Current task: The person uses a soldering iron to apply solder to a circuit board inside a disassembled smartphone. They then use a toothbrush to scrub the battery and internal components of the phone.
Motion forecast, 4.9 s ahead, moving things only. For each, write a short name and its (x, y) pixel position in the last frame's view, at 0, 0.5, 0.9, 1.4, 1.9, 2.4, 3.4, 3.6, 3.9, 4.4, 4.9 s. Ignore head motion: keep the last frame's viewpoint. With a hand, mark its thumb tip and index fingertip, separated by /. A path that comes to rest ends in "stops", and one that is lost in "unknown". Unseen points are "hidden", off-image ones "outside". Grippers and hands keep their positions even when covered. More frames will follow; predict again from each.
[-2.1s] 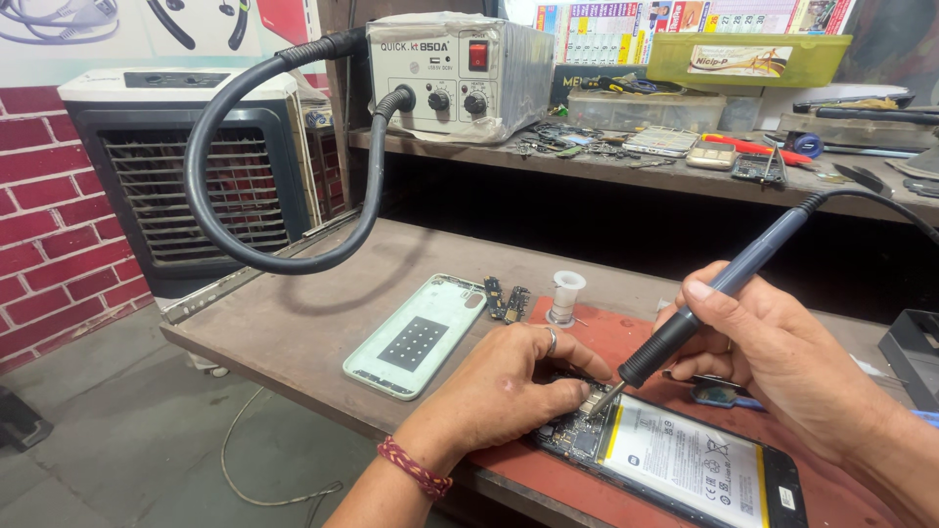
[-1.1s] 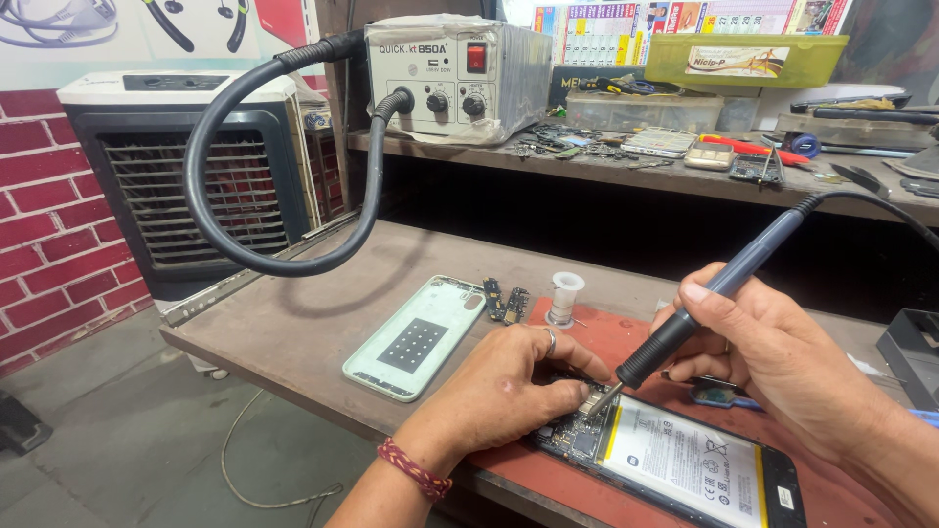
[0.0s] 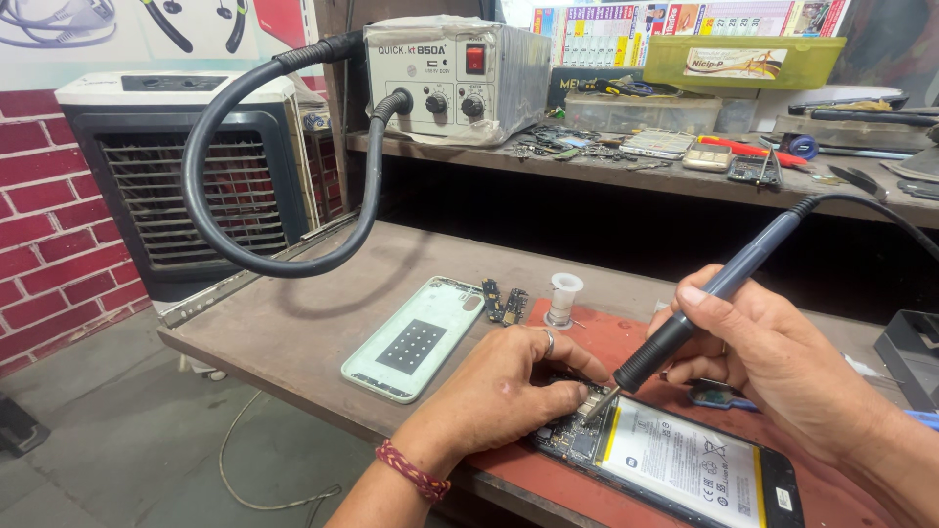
left hand: (580, 396)/(601, 380) (581, 397)/(601, 381) (579, 396)/(600, 381) (581, 397)/(600, 382) (574, 382)/(599, 379) (576, 385)/(599, 380) (577, 390)/(597, 379) (578, 392)/(597, 379) (579, 391)/(598, 378) (577, 387)/(596, 379) (534, 393)/(552, 374)

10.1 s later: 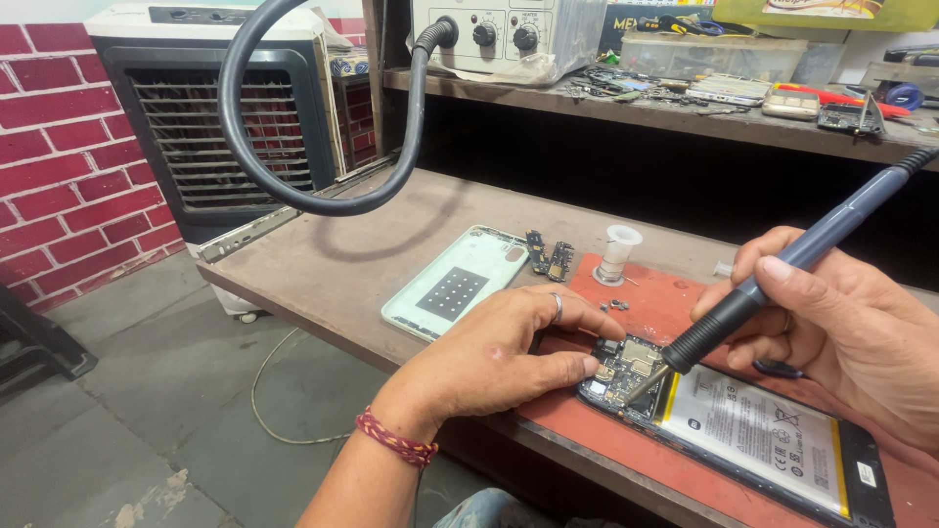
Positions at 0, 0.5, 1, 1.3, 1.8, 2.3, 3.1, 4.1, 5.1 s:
grey-blue soldering iron: (784, 268) (788, 266) (788, 268) (785, 268) (783, 269) (790, 264) outside outside outside
left hand: (591, 372)/(617, 335) (589, 372)/(615, 334) (590, 373)/(614, 335) (589, 372)/(612, 335) (588, 373)/(611, 334) (590, 370)/(612, 334) (641, 336)/(664, 306) outside outside
right hand: (782, 257)/(739, 281) (779, 251)/(743, 279) (776, 249)/(745, 279) (773, 251)/(742, 281) (768, 255)/(742, 281) (778, 247)/(751, 275) outside outside outside

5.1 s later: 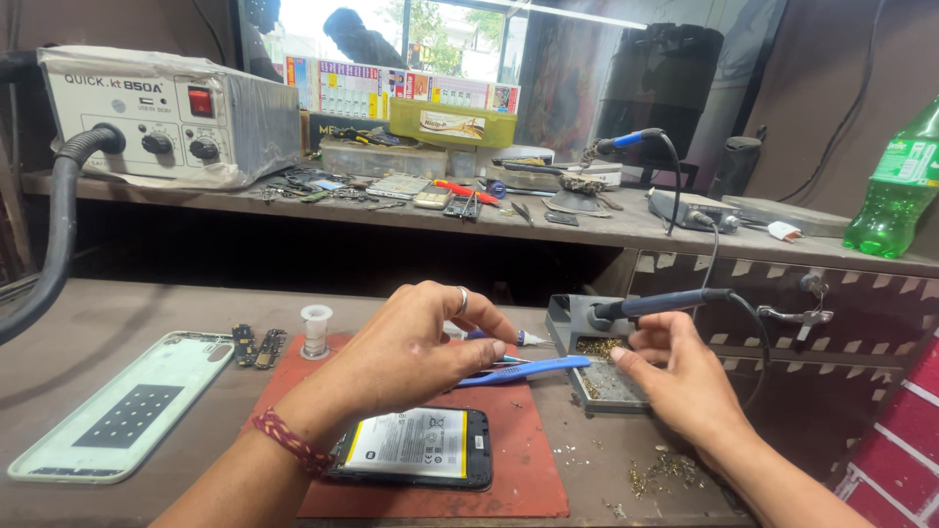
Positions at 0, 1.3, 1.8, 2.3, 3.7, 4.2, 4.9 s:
blue toothbrush: (516, 371) (506, 315) (526, 305) (514, 297) (488, 318) (459, 344) (465, 345)
syringe with purple label: (506, 336) (506, 336) (479, 329) (435, 316) (291, 279) (281, 259) (298, 266)
left hand: (502, 354)/(509, 345) (399, 328)/(402, 324) (456, 332)/(465, 316) (418, 316)/(425, 301) (296, 271)/(184, 208) (286, 255)/(192, 175) (300, 259)/(216, 175)
right hand: (617, 353)/(639, 330) (521, 325)/(518, 308) (529, 315)/(535, 307) (488, 342)/(511, 314) (476, 323)/(472, 330) (454, 345)/(465, 353) (457, 345)/(466, 347)

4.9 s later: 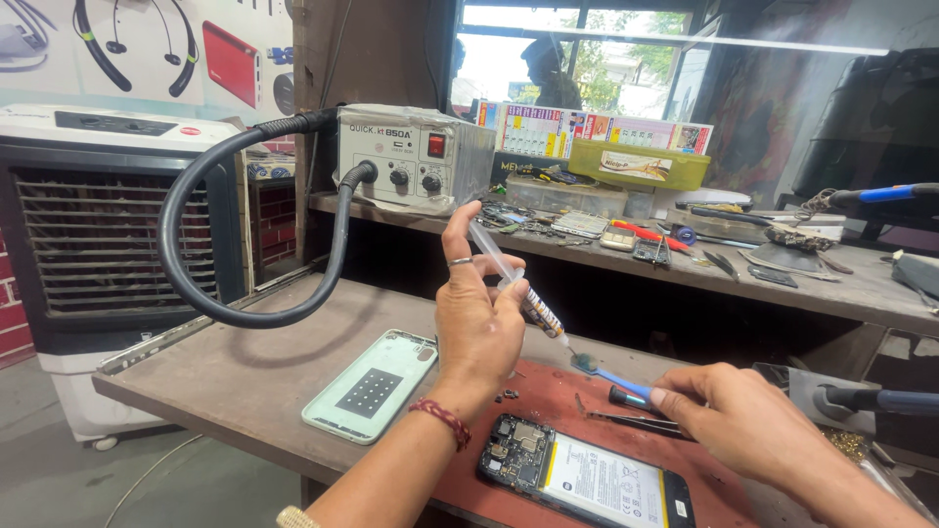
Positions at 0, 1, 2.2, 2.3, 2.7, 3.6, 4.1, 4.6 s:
blue toothbrush: (650, 395) (703, 377) (639, 439) (639, 443) (616, 437) (614, 442) (614, 449) (612, 452)
syringe with purple label: (524, 292) (548, 338) (548, 348) stops
left hand: (520, 285)/(473, 207) (499, 321)/(499, 308) (533, 422)/(546, 396) (529, 433)/(545, 409) (520, 435)/(551, 424) (516, 434)/(550, 426) (511, 433)/(549, 427) (494, 434)/(551, 429)
right hand: (652, 394)/(657, 397) (711, 382)/(713, 375) (661, 448)/(651, 437) (654, 452)/(649, 438) (630, 450)/(623, 427) (629, 459)/(617, 438) stops

